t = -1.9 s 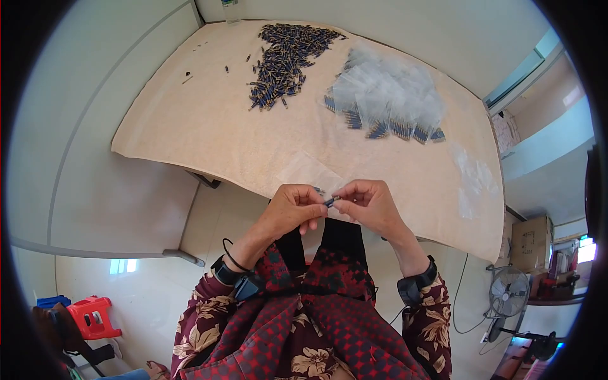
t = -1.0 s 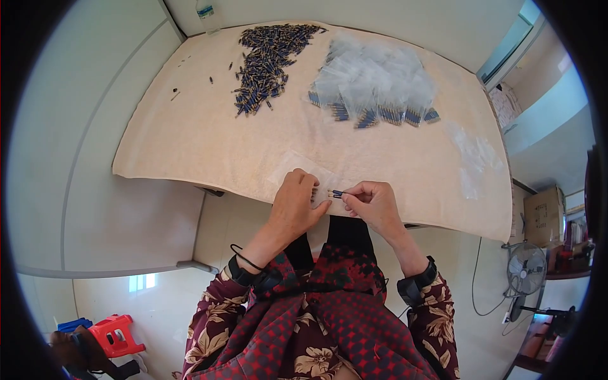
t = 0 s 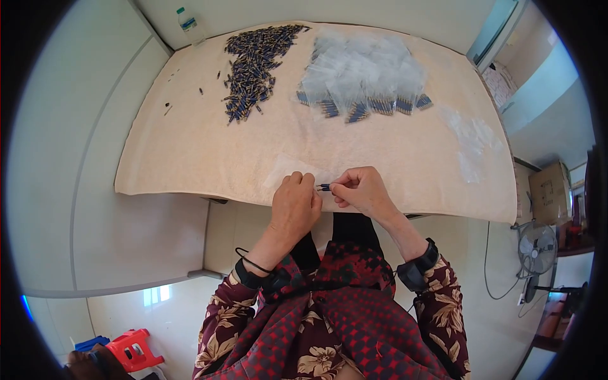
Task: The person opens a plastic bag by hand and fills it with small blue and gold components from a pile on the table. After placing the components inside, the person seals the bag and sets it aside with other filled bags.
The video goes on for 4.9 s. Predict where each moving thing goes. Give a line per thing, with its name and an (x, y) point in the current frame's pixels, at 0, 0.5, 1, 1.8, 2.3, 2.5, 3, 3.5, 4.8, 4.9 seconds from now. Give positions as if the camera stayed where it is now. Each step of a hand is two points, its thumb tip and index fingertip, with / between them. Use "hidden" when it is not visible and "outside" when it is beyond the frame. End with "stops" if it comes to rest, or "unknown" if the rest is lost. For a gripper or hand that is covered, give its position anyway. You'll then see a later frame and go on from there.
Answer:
left hand: (312, 193)/(309, 188) (309, 191)/(303, 190) (308, 190)/(307, 187) (291, 200)/(288, 187) (286, 198)/(285, 190) (284, 199)/(284, 191) (276, 205)/(286, 190) (280, 205)/(287, 189) (292, 206)/(300, 183) (293, 206)/(301, 183)
right hand: (334, 186)/(333, 190) (320, 195)/(320, 188) (318, 197)/(316, 192) (316, 192)/(313, 186) (314, 195)/(309, 189) (313, 195)/(307, 189) (315, 196)/(306, 188) (313, 195)/(305, 189) (232, 122)/(216, 96) (227, 121)/(218, 97)

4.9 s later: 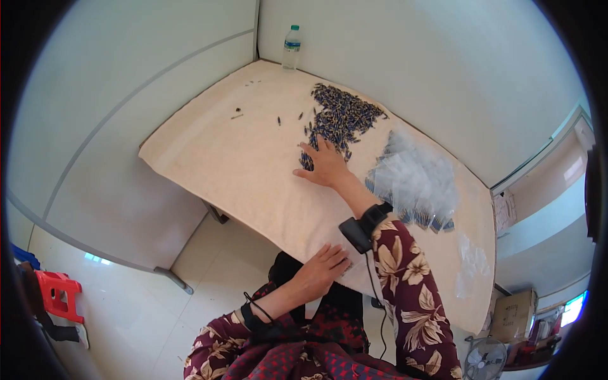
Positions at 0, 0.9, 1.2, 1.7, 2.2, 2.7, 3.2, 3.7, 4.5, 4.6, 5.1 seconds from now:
clear plastic bag: (334, 240) (347, 252) (354, 259) (357, 262) (352, 265) (362, 270) (370, 260) stops
handful of blue and gold components: (310, 157) (346, 205) (345, 216) stops
blue and gold component: hidden hidden hidden hidden hidden (381, 225) (383, 251) (380, 257) (371, 274) (370, 275) (364, 286)
blue and gold component: hidden hidden hidden hidden hidden hidden hidden (371, 238) (367, 274) (367, 278) (363, 289)
left hand: (331, 275)/(348, 261) (330, 274)/(349, 262) (330, 274)/(349, 262) (330, 273)/(349, 262) (332, 274)/(350, 261) (335, 266)/(350, 257) (360, 243)/(358, 238) (366, 242)/(365, 239) (366, 273)/(365, 274) (367, 272)/(366, 274) (359, 284)/(359, 285)
right hand: (302, 172)/(305, 143) (339, 210)/(340, 204) (355, 217)/(351, 211) (362, 225)/(360, 220) (339, 235)/(343, 231) (382, 224)/(381, 222) (383, 256)/(382, 251) (382, 263)/(382, 254) (373, 279)/(372, 272) (374, 280)/(373, 274) (370, 290)/(369, 285)

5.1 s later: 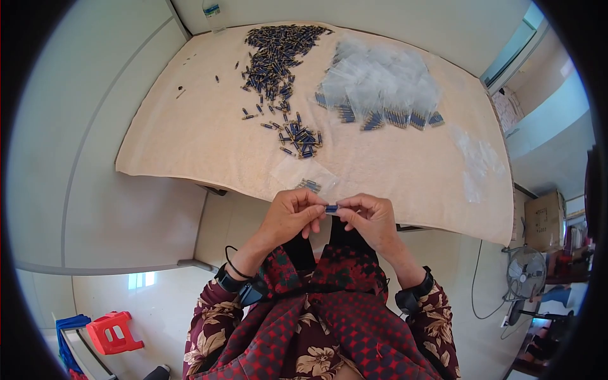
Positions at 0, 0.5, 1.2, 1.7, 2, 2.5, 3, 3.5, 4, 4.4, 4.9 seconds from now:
clear plastic bag: (304, 177) (309, 178) (311, 173) (320, 171) (322, 172) (320, 172) (314, 169) (306, 182) stops
blue and gold component: (332, 207) (336, 212) (342, 201) (332, 188) (330, 181) (323, 182) hidden hidden hidden hidden hidden
blue and gold component: (331, 211) (335, 215) (339, 205) (330, 191) (329, 183) (321, 186) hidden hidden hidden hidden hidden
left hand: (321, 206)/(324, 207) (323, 209)/(317, 196) (323, 194)/(321, 184) (318, 185)/(313, 186) (315, 186)/(311, 187) (315, 184)/(312, 184) (313, 183)/(315, 178) (291, 200)/(294, 186) (288, 204)/(292, 193) (287, 204)/(295, 191) (290, 206)/(296, 186)
right hand: (340, 211)/(338, 205) (345, 219)/(343, 214) (348, 209)/(347, 204) (338, 194)/(337, 190) (335, 188)/(336, 183) (327, 190)/(329, 188) (326, 190)/(325, 187) (325, 190)/(322, 184) (324, 191)/(319, 179) (324, 191)/(318, 179) (322, 189)/(320, 185)

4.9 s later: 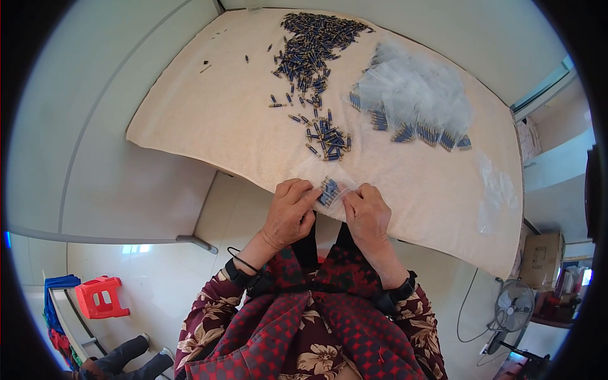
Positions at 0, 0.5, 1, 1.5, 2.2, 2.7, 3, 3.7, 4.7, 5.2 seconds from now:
clear plastic bag: (327, 186) (328, 185) (329, 186) (325, 180) (310, 184) (332, 189) stops
blue and gold component: hidden hidden hidden hidden hidden (370, 152) (366, 180) (352, 187) (352, 204) (353, 229)
blue and gold component: hidden hidden hidden hidden hidden hidden hidden (340, 180) (350, 208) (351, 232)
left hand: (308, 208)/(319, 190) (309, 209)/(319, 190) (309, 209)/(325, 184) (334, 216)/(341, 186) (337, 217)/(338, 186) (333, 184)/(333, 171) (343, 162)/(337, 157) (331, 182)/(328, 183) (344, 208)/(341, 206) (346, 228)/(341, 228)
right hand: (344, 196)/(343, 192) (346, 198)/(342, 185) (345, 197)/(342, 191) (346, 201)/(347, 198) (309, 150)/(312, 144) (373, 141)/(371, 139) (372, 173)/(369, 170) (360, 180)/(355, 170) (360, 206)/(355, 194) (359, 235)/(357, 227)

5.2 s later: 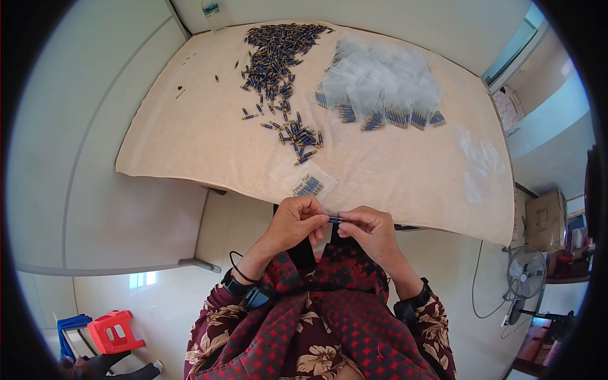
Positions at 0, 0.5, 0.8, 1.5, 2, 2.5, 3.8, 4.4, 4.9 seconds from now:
blue and gold component: (334, 218) (341, 203) (338, 196) (329, 181) (323, 180) hidden hidden hidden hidden
blue and gold component: (333, 221) (340, 207) (336, 201) (328, 185) (322, 183) hidden hidden hidden hidden
left hand: (327, 218)/(322, 219) (325, 198)/(318, 187) (323, 194)/(318, 188) (316, 188)/(314, 186) (314, 186)/(312, 183) (312, 185)/(311, 181) (312, 192)/(314, 181) (296, 187)/(301, 170) (295, 186)/(302, 168)
right hand: (342, 223)/(338, 216) (349, 208)/(345, 203) (345, 202)/(341, 196) (335, 189)/(335, 182) (331, 188)/(332, 181) (326, 186)/(327, 181) (325, 184)/(325, 176) (325, 184)/(324, 170) (329, 184)/(330, 179)

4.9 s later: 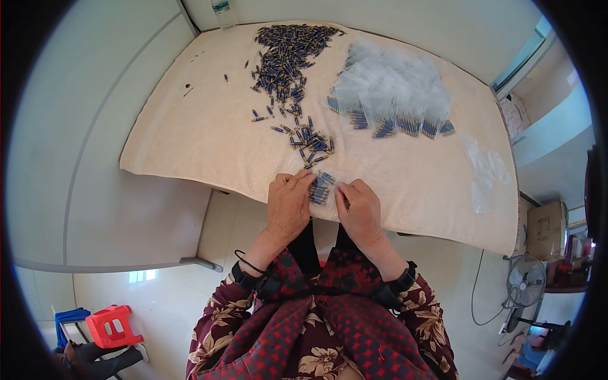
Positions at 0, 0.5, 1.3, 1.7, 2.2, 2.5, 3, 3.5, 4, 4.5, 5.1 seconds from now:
clear plastic bag: (319, 188) (320, 188) (320, 187) (321, 187) (320, 186) (318, 187) (318, 186) (317, 187) (321, 189) (334, 186) (334, 178)
left hand: (305, 193)/(314, 174) (306, 194)/(315, 177) (305, 193)/(316, 179) (306, 200)/(314, 182) (305, 199)/(312, 181) (302, 178)/(303, 166) (307, 153)/(305, 146) (299, 183)/(299, 176) (320, 177)/(330, 166) (321, 177)/(323, 167) (328, 184)/(321, 175)
right hand: (340, 192)/(341, 187) (340, 193)/(341, 184) (337, 193)/(338, 183) (340, 197)/(340, 188) (339, 199)/(338, 190) (339, 198)/(338, 189) (339, 198)/(339, 192) (340, 197)/(338, 188) (334, 207)/(340, 201) (355, 189)/(356, 184) (356, 177)/(355, 170)

